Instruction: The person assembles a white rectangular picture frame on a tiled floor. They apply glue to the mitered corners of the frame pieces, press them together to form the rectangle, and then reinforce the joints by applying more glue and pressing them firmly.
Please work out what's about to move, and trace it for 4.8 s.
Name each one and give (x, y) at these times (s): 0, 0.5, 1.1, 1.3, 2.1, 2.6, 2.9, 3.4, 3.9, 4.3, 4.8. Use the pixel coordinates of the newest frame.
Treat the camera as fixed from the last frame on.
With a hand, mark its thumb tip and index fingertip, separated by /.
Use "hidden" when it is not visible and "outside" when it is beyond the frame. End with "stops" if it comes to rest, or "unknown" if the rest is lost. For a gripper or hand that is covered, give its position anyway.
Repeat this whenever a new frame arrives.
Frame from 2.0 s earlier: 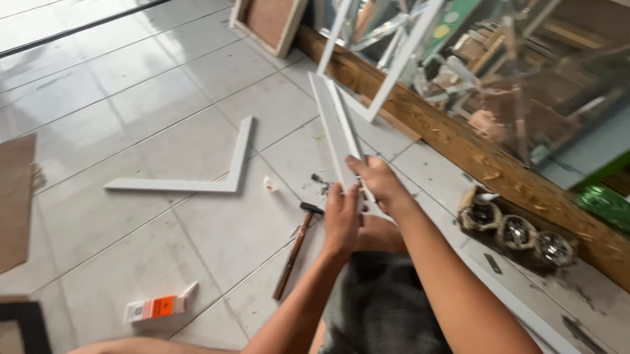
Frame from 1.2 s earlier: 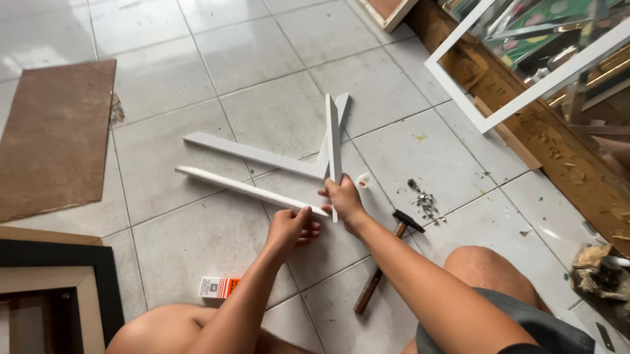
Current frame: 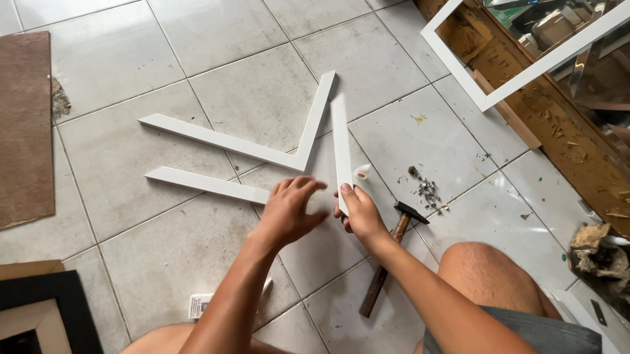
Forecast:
short white frame strip: (342, 154) (339, 144) (335, 147) (332, 150) stops
left hand: (326, 220)/(328, 192) (301, 220)/(303, 200) (313, 218)/(313, 200) (317, 217)/(315, 199) stops
right hand: (347, 190)/(336, 201) (343, 187)/(341, 198) (334, 193)/(342, 202) (332, 195)/(338, 204) (333, 194)/(341, 212) (332, 196)/(340, 211) (330, 195)/(340, 212) (330, 214)/(341, 213) (333, 198)/(336, 213) (332, 199)/(337, 214) (333, 206)/(339, 216)

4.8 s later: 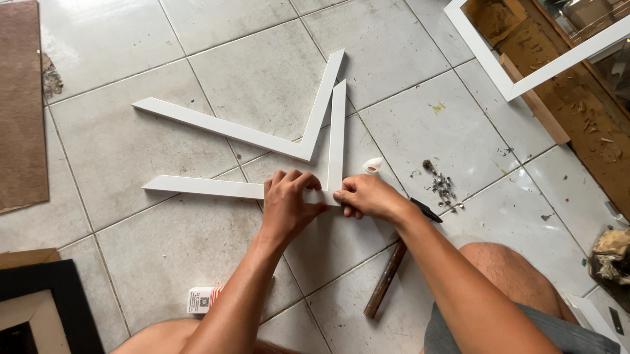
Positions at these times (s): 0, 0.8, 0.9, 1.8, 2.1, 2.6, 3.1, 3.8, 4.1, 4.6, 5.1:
small white glue bottle: (372, 165) (372, 165) (372, 165) (372, 165) (372, 165) (372, 165) (372, 165) (370, 198) (352, 219) stops
left hand: (325, 213)/(317, 196) (324, 213)/(326, 195) (323, 212)/(324, 195) (325, 212)/(321, 200) (333, 214)/(325, 193) (332, 217)/(340, 198) stops
right hand: (340, 203)/(346, 213) (336, 192)/(343, 211) (336, 191)/(343, 210) (339, 190)/(347, 210) (342, 196)/(350, 207) (346, 208)/(346, 211) (381, 193)/(394, 187) (363, 216)/(365, 204) (349, 238)/(363, 232) stops

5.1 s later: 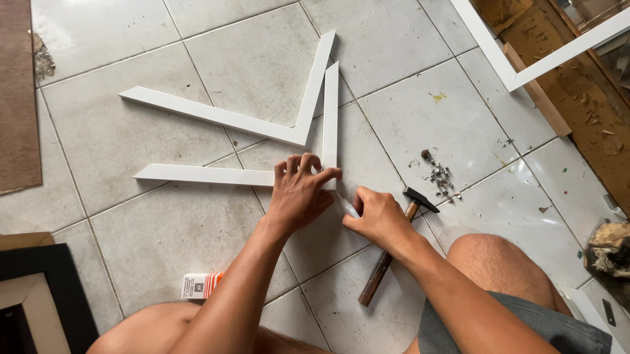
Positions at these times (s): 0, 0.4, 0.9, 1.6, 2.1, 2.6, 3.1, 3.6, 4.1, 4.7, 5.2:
small white glue bottle: (348, 207) (348, 206) (349, 205) (349, 206) (353, 204) (404, 152) stops
right hand: (345, 223)/(361, 221) (345, 222)/(361, 221) (345, 220)/(361, 220) (344, 218)/(361, 220) (346, 218)/(365, 218) (401, 163)/(412, 151) (344, 198)/(358, 190) (350, 199)/(348, 190) (354, 184)/(345, 185) (351, 177)/(345, 191) (350, 178)/(344, 192)

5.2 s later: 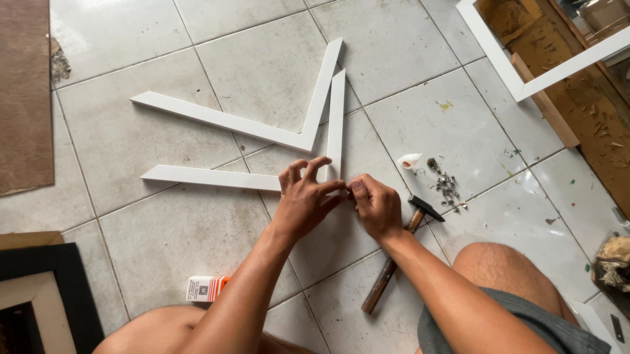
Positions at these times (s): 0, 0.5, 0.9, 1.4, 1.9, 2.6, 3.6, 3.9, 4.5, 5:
long white frame strip: (239, 180) (240, 180) (240, 180) (238, 180) (241, 168) (253, 145) (250, 130) (265, 74) (270, 57) (262, 58)
short white frame strip: (336, 132) (335, 131) (336, 132) (335, 133) (343, 135) (356, 128) (375, 129) (427, 154) (423, 202) (394, 217)
left hand: (340, 206)/(345, 194) (340, 204)/(344, 186) (341, 210)/(342, 172) (311, 204)/(306, 187) (314, 200)/(320, 183) (318, 187)/(325, 170) (328, 168)/(309, 164) (325, 174)/(281, 127) (327, 180)/(323, 143) (323, 193)/(324, 162)
right hand: (357, 185)/(350, 199) (356, 184)/(354, 201) (355, 185)/(352, 200) (362, 179)/(351, 190) (359, 180)/(350, 185) (358, 178)/(351, 174) (358, 173)/(358, 183) (343, 192)/(350, 177) (342, 192)/(343, 165) (377, 187)/(378, 163)

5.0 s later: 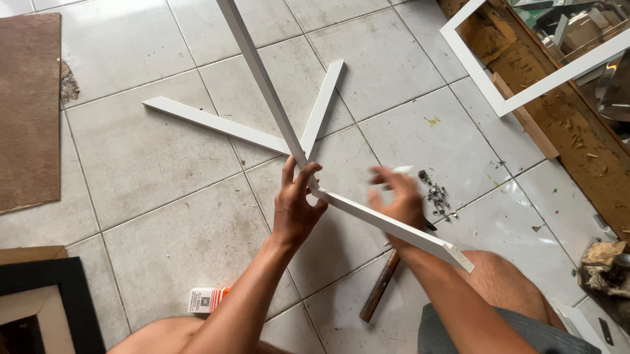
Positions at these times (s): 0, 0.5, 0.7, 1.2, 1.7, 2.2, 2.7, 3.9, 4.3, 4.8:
long white frame strip: (264, 81) (285, 84) (297, 88) (307, 91) (308, 90) (311, 91) (307, 89) (304, 89) (298, 90) (297, 91)
short white frame strip: (389, 225) (378, 250) (373, 252) (373, 257) (373, 257) (372, 259) (372, 258) stops
small white glue bottle: (402, 171) (390, 169) (359, 184) (348, 201) (348, 201) (350, 201) (349, 201) (349, 200) (358, 190) (352, 192)
left hand: (321, 204)/(321, 174) (322, 206)/(327, 179) (322, 207)/(330, 180) (326, 207)/(334, 182) (326, 207)/(334, 181) (327, 206)/(335, 182) (330, 205)/(334, 181) (333, 205)/(332, 180) stops
right hand: (372, 198)/(372, 175) (386, 172)/(391, 174) (350, 190)/(354, 190) (339, 210)/(344, 205) (339, 210)/(343, 206) (339, 209)/(345, 209) (338, 208)/(340, 205) (338, 208)/(341, 205) (347, 197)/(347, 191) (345, 203)/(344, 198)

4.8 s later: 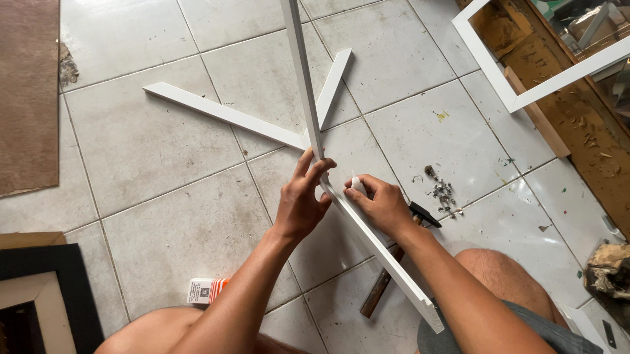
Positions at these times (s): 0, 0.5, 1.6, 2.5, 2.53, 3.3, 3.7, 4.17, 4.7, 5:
long white frame strip: (304, 79) (304, 78) (257, 106) (249, 130) stops
short white frame strip: (379, 250) (377, 250) (305, 257) (305, 252) stops
small white glue bottle: (357, 186) (357, 187) (363, 183) (364, 186) (364, 186) (367, 186) (369, 185) (379, 169) (377, 177) hidden
left hand: (326, 197)/(336, 170) (326, 198)/(335, 170) (334, 205)/(329, 179) (346, 207)/(323, 171) (347, 207)/(322, 172) (348, 206)/(320, 173) (348, 204)/(320, 172) (348, 205)/(319, 172) (348, 205)/(318, 173) (337, 199)/(324, 170)
right hand: (349, 197)/(349, 192) (348, 197)/(348, 191) (351, 189)/(352, 186) (350, 192)/(354, 198) (350, 192)/(354, 198) (354, 191)/(358, 201) (355, 189)/(358, 199) (374, 176)/(374, 166) (398, 194)/(407, 156) (365, 202)/(357, 189)

